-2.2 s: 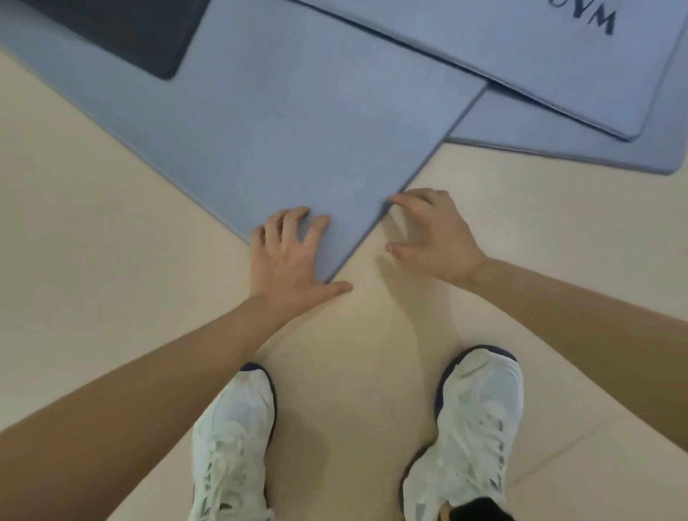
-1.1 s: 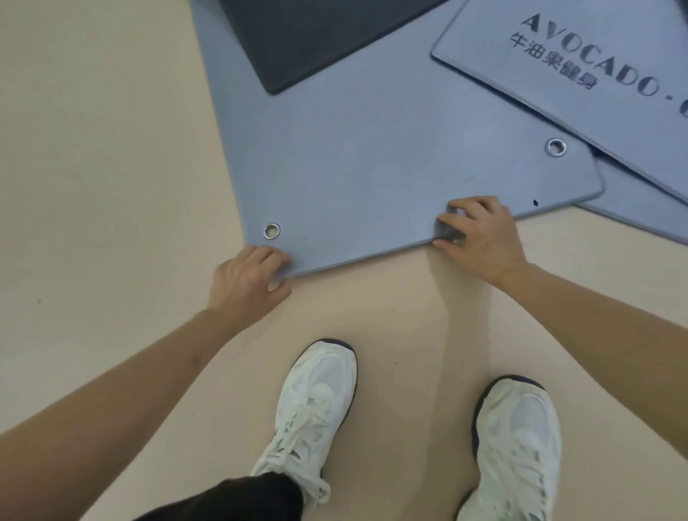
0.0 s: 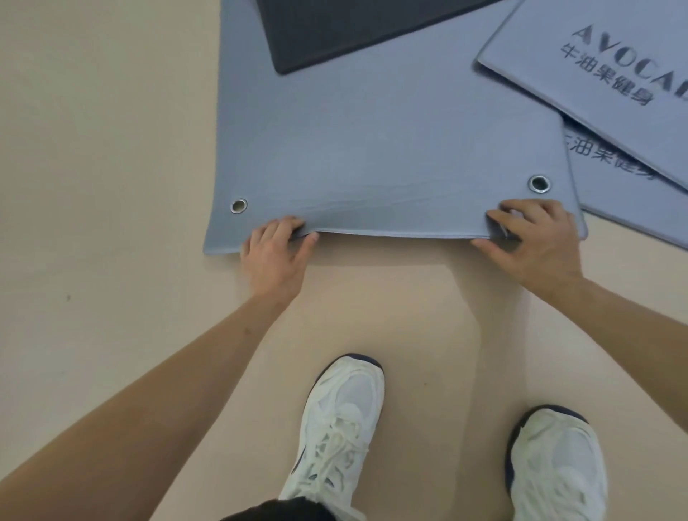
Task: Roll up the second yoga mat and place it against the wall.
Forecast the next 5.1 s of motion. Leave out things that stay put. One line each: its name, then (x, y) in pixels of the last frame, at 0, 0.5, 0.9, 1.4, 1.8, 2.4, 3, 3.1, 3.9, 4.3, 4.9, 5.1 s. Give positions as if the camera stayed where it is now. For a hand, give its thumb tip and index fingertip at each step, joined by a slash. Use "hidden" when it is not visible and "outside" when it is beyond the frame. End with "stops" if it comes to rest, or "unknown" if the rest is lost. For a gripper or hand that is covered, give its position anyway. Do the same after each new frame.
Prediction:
blue-grey yoga mat with black underside: (376, 91) (373, 88) (375, 57) (389, 140) (376, 146) (373, 152) (371, 181) (370, 185) (363, 174) (360, 156) (351, 175) (358, 172)
left hand: (311, 233)/(300, 226) (360, 228)/(346, 219) (344, 197)/(314, 219) (374, 267)/(342, 277) (407, 316)/(383, 230) (416, 280)/(389, 231) (390, 279)/(357, 248) (368, 274)/(331, 251) (363, 230)/(316, 247) (372, 278)/(344, 216) (357, 272)/(323, 254) (348, 225)/(331, 215)
right hand: (477, 237)/(497, 215) (488, 204)/(497, 209) (499, 188)/(527, 223) (566, 228)/(667, 265) (504, 198)/(555, 223) (464, 292)/(470, 210) (411, 267)/(469, 277) (402, 262)/(462, 273) (405, 288)/(431, 223) (398, 256)/(415, 216) (389, 294)/(417, 239) (389, 297)/(416, 243)

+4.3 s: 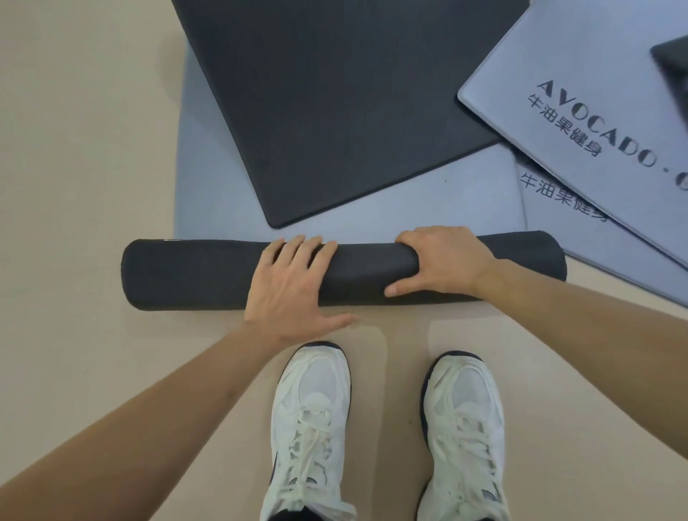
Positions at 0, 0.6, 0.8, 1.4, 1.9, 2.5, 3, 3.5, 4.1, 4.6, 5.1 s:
blue-grey yoga mat with black underside: (344, 188) (336, 207) (343, 203) (352, 202) (363, 209) (356, 202) (347, 194) (235, 215) (232, 197) (278, 218) (270, 196)
left hand: (357, 313)/(328, 248) (343, 308)/(304, 287) (334, 259)/(314, 246) (245, 193)/(235, 193) (286, 262)/(236, 179) (245, 198)/(196, 198) (251, 171)/(246, 178) (101, 249)/(103, 248) (261, 332)/(255, 266) (282, 339)/(255, 278) (286, 298)/(273, 236)
right hand: (383, 291)/(397, 249) (376, 331)/(401, 272) (375, 333)/(399, 276) (375, 323)/(390, 262) (376, 329)/(394, 272) (374, 322)/(390, 263) (372, 322)/(387, 264) (292, 340)/(299, 290) (281, 305)/(308, 274) (325, 291)/(340, 242) (355, 311)/(356, 233)

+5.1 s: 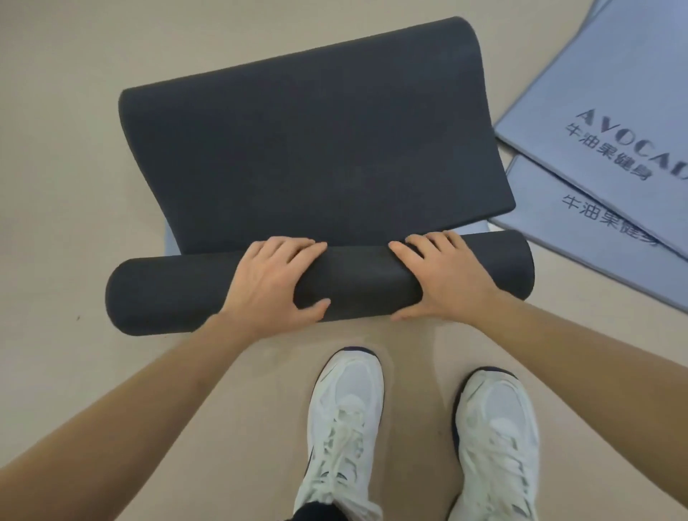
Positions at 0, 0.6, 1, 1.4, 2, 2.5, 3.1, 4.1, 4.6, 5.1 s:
blue-grey yoga mat with black underside: (320, 209) (315, 198) (313, 208) (317, 246) (325, 245) (313, 229) (299, 233) (275, 238) (278, 223) (281, 225)
left hand: (331, 302)/(321, 245) (365, 291)/(351, 234) (348, 288)/(350, 233) (401, 356)/(378, 275) (396, 361)/(369, 286) (402, 356)/(373, 283) (395, 349)/(365, 289) (358, 341)/(329, 306) (359, 336)/(335, 290) (368, 290)/(336, 253)
right hand: (392, 319)/(396, 246) (427, 303)/(432, 216) (437, 302)/(436, 247) (429, 336)/(435, 289) (521, 291)/(522, 282) (520, 208)/(517, 200) (492, 223)/(480, 185) (407, 161)/(408, 140) (343, 123)/(358, 119) (347, 251)/(357, 216)

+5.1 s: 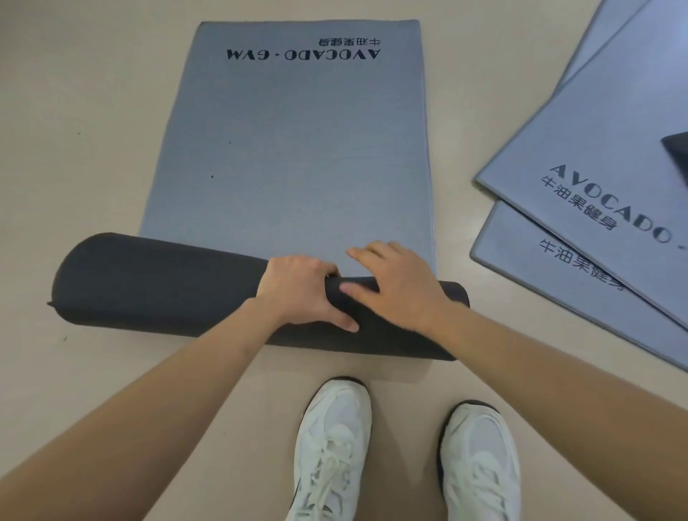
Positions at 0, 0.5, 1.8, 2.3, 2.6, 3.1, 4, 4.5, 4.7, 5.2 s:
blue-grey yoga mat with black underside: (282, 258) (284, 235) (381, 267) (394, 252) (402, 243) (390, 243) (401, 213) (397, 217) (386, 250) (378, 242)
left hand: (361, 323)/(332, 285) (346, 302)/(336, 259) (421, 321)/(405, 267) (445, 272)/(423, 248) (415, 277)/(401, 244) (410, 297)/(339, 258) (433, 265)/(368, 239) (452, 285)/(404, 246) (445, 343)/(403, 279) (404, 337)/(407, 287)
right hand: (343, 285)/(353, 251) (358, 300)/(371, 234) (503, 368)/(487, 325) (441, 337)/(466, 274) (446, 312)/(471, 257) (440, 291)/(446, 261) (464, 284)/(485, 221) (458, 280)/(456, 240) (460, 315)/(449, 281) (482, 282)/(481, 259)

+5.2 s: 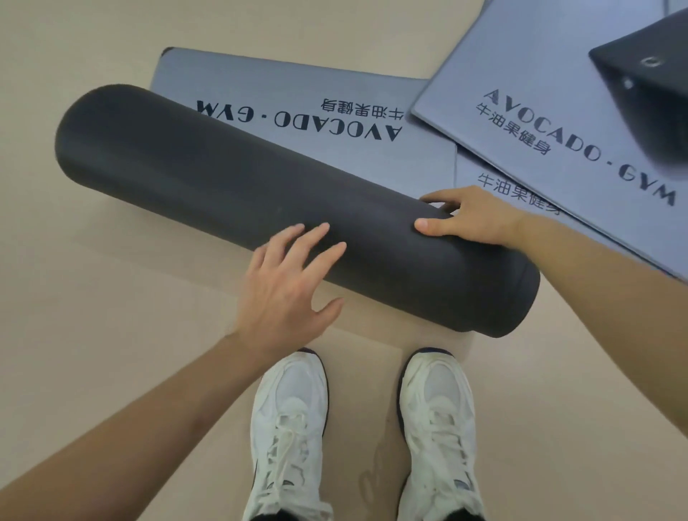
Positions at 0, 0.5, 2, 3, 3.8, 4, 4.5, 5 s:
blue-grey yoga mat with black underside: (299, 199) (305, 167) (309, 147) (396, 121) (414, 135) (415, 128) (585, 125) hidden
left hand: (341, 298)/(337, 244) (360, 234)/(358, 174) (347, 195)/(314, 149) (419, 195)/(384, 191) (408, 216)/(371, 167) (404, 217)/(377, 171) (532, 149)/(505, 74) unknown
right hand: (415, 225)/(417, 203) (386, 271)/(424, 186) (344, 269)/(367, 187) (461, 225)/(474, 177) (418, 322)/(470, 216) (421, 318)/(468, 212) outside/(676, 128) unknown

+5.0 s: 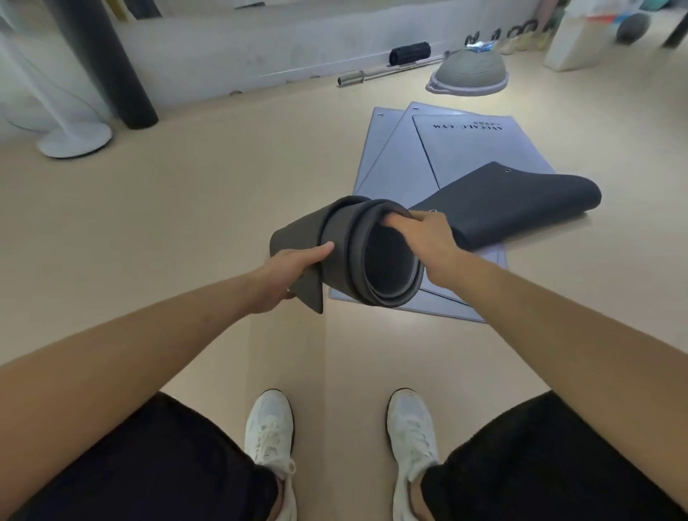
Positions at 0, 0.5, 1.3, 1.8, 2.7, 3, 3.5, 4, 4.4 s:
blue-grey yoga mat with black underside: (346, 252) (328, 209) (284, 193) (288, 189) (308, 124) (290, 64) outside outside outside
left hand: (332, 247)/(330, 255) (303, 199)/(292, 208) (271, 154)/(245, 169) (267, 144)/(261, 162) (286, 93)/(285, 108) (259, 78)/(252, 75) outside outside outside
right hand: (378, 215)/(383, 222) (347, 161)/(339, 178) (317, 135)/(333, 140) (314, 142)/(317, 153) (329, 108)/(333, 92) (329, 78)/(327, 39) outside outside outside

